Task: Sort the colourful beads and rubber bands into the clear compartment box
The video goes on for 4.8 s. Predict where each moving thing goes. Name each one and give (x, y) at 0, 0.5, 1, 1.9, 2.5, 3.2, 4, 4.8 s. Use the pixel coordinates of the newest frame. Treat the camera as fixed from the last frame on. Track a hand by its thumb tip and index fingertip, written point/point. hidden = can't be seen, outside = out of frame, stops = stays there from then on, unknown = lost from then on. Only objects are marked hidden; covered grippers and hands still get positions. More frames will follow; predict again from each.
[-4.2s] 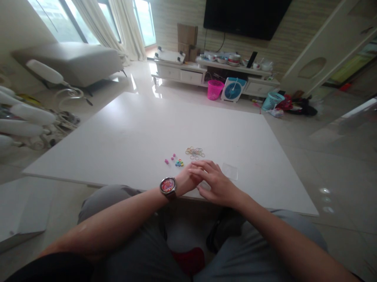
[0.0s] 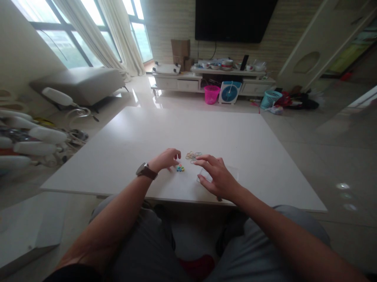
pink beads: hidden (176, 159) (174, 159) (201, 173) (203, 177) stops
left hand: (177, 162)/(180, 160) (177, 164)/(179, 160) (171, 164)/(174, 163) (199, 175)/(204, 174) (201, 176)/(204, 179) (200, 179)/(200, 180) stops
right hand: (201, 176)/(193, 165) (207, 174)/(199, 164) (213, 169)/(206, 159) (211, 171)/(205, 163) (209, 173)/(203, 167) (208, 175)/(203, 168) (207, 176)/(203, 171) (207, 177)/(203, 172)

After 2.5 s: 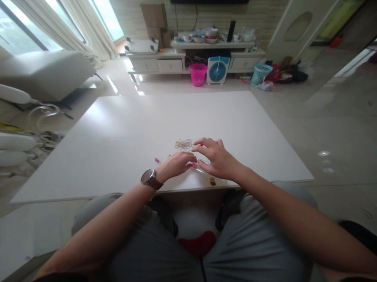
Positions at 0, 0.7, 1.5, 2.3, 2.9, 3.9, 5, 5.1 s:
right hand: (199, 160)/(192, 155) (198, 162)/(192, 156) (197, 163)/(193, 159) (197, 165)/(193, 160) (197, 165)/(194, 161) stops

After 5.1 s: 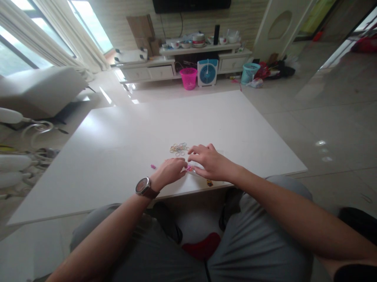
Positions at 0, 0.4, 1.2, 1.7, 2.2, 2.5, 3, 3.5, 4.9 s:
clear compartment box: (194, 168) (194, 168) (194, 168) (194, 168) (194, 168) (194, 168) (194, 168) (193, 167) (187, 172)
purple bead: (153, 166) (153, 166) (153, 166) (155, 160) (181, 162) (184, 167) (185, 167) (178, 172) (178, 172)
left hand: (186, 170)/(186, 170) (174, 162)/(175, 163) (155, 166)/(155, 160) (158, 164)/(158, 164) (184, 164)/(189, 161) (188, 166)/(190, 165) (187, 167)/(189, 166) (179, 159)/(181, 159) (167, 164)/(171, 163)
right hand: (193, 168)/(190, 165) (196, 163)/(192, 160) (201, 162)/(198, 161) (202, 163)/(199, 161) (199, 166)/(196, 163) (200, 167)/(196, 164) (199, 169)/(196, 166) (200, 165)/(198, 163) (202, 174)/(193, 168)

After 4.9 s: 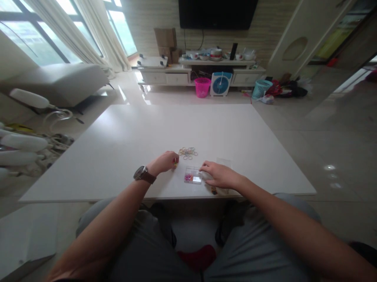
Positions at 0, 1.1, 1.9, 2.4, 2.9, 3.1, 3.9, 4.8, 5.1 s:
yellow beads: (175, 165) (178, 161) (191, 176) stops
left hand: (174, 166)/(177, 165) (177, 162)/(178, 161) (188, 178)/(190, 177) (186, 178)/(188, 180) (186, 179)/(189, 180) (185, 178)/(187, 181) (185, 178)/(187, 180) (177, 165)/(179, 169) (175, 162)/(176, 164)
right hand: (207, 181)/(199, 173) (204, 189)/(194, 179) (204, 184)/(197, 178) (201, 187)/(193, 181) (200, 187)/(193, 181) (200, 186)/(194, 181) (198, 184)/(194, 180) stops

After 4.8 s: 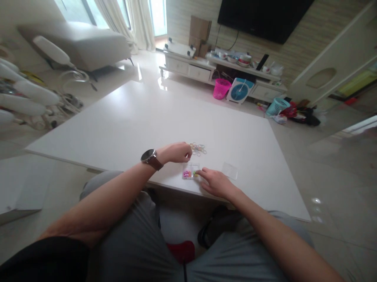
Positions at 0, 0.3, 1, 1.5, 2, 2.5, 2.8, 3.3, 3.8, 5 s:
blue beads: hidden hidden (181, 155) (182, 154) (184, 152) (196, 168) (196, 170) (196, 176) stops
teal bead: (186, 155) (186, 155) (186, 155) (186, 155) (186, 155) hidden hidden hidden hidden (202, 165)
left hand: (187, 159)/(187, 162) (185, 155)/(185, 157) (177, 160)/(183, 155) (177, 159)/(183, 157) (181, 157)/(183, 157) (192, 171)/(196, 172) (194, 174)/(198, 175) (190, 175)/(202, 160) (192, 173)/(206, 160) (192, 166)/(193, 166)
right hand: (202, 182)/(196, 175) (202, 181)/(197, 176) (212, 172)/(225, 178) (234, 163)/(252, 170) (240, 176)/(259, 180) (234, 178)/(255, 180) (231, 181)/(252, 181) (281, 158)/(267, 170) (296, 151)/(273, 168) (321, 154)/(290, 172)

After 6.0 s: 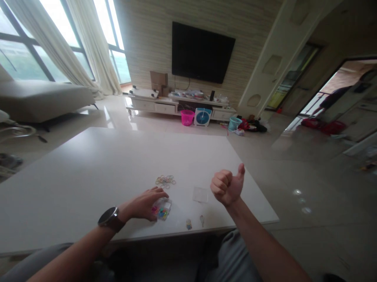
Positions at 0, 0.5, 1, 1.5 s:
clear compartment box: (161, 210) (165, 207) (167, 208) (169, 211)
left hand: (156, 218)/(168, 200) (159, 215)/(166, 198) (163, 217)/(166, 203) (179, 207)/(176, 192)
right hand: (243, 163)/(231, 181) (230, 161)/(219, 179) (240, 159)/(229, 176) (244, 163)/(244, 181)

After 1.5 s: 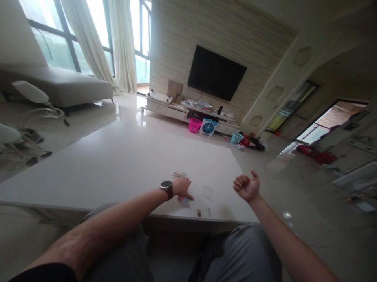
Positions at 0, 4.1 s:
left hand: (192, 197)/(189, 186) outside
right hand: (250, 168)/(249, 182) (284, 272)/(287, 280)

